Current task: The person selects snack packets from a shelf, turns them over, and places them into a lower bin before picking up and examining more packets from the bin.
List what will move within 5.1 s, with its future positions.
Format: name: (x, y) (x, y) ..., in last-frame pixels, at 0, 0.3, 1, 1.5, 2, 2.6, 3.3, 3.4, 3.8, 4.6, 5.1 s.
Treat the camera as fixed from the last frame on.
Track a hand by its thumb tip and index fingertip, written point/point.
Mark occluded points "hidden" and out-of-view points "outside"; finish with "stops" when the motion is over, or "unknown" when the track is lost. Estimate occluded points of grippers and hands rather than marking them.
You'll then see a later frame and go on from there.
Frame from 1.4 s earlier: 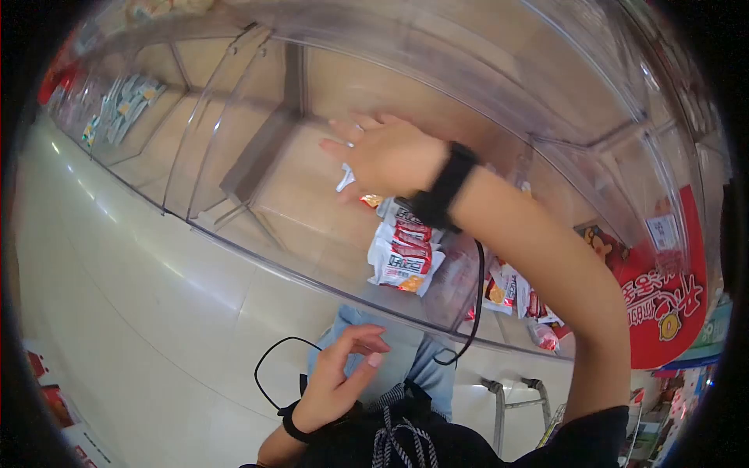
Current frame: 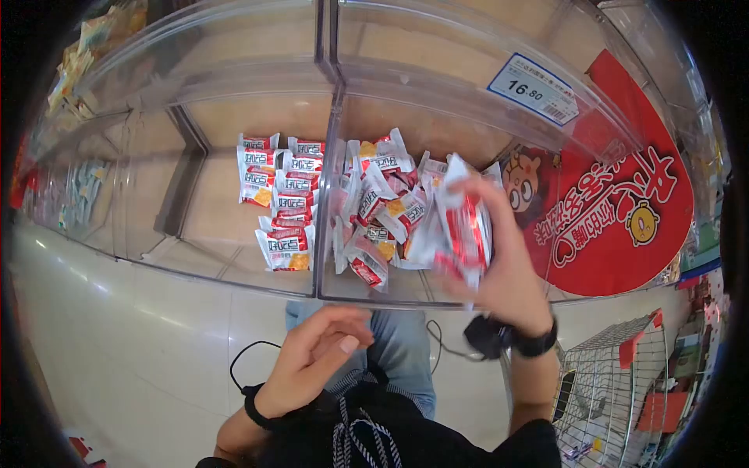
red and white biscuit packet: (445, 240) (392, 327) (410, 342) (386, 330) (367, 319) (354, 327) (354, 332) (354, 333) (353, 334) (299, 355) (226, 190)
red and white biscuit packet: (467, 222) (443, 325) (457, 319) (485, 339) (406, 341) (420, 326) (421, 326) (422, 325) (421, 326) (327, 373) (228, 205)
left hand: (355, 345)/(364, 316) (395, 338)/(387, 293) (386, 378)/(428, 364) (386, 356)/(355, 301) (374, 344)/(349, 302) (348, 319)/(342, 306) (337, 317)/(338, 307) (339, 319)/(340, 308) (340, 319)/(340, 311) (345, 402)/(276, 320) (231, 327)/(241, 304)
right hand: (437, 273)/(457, 189) (408, 365)/(436, 291) (419, 372)/(433, 305) (461, 354)/(490, 315) (404, 359)/(435, 302) (424, 346)/(449, 322) (422, 344)/(445, 325) (424, 343)/(446, 324) (426, 343)/(448, 326) (347, 395)/(294, 329) (223, 211)/(230, 178)

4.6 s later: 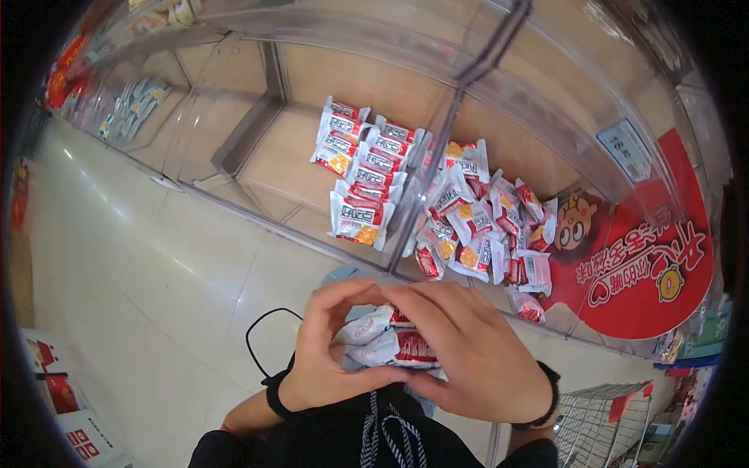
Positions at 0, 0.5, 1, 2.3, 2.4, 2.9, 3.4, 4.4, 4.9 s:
red and white biscuit packet: (377, 324) (308, 143) (324, 166) (331, 165) stops
red and white biscuit packet: (398, 349) (307, 159) (325, 179) (320, 184) stops
red and white biscuit packet: hidden hidden hidden hidden hidden (500, 209) (491, 262) (463, 220) (483, 235)
bunch of red and white biscuit packets: hidden hidden hidden (457, 171) (472, 173) (535, 234) (524, 283) (503, 281) (565, 288)
left hand: (406, 381)/(368, 282) (292, 280)/(305, 260) (312, 280)/(325, 273) (331, 294)/(342, 290) (337, 300)/(349, 295) (487, 319)/(465, 235) (505, 324)/(488, 243) (447, 244)/(419, 198) (471, 260)/(468, 216)
right hand: (414, 374)/(398, 293) (302, 163)/(316, 134) (335, 186)/(333, 158) (456, 204)/(453, 154) (471, 202)/(472, 151) (518, 277)/(554, 203) (550, 297)/(545, 262) (510, 316)/(528, 277) (590, 316)/(596, 253)

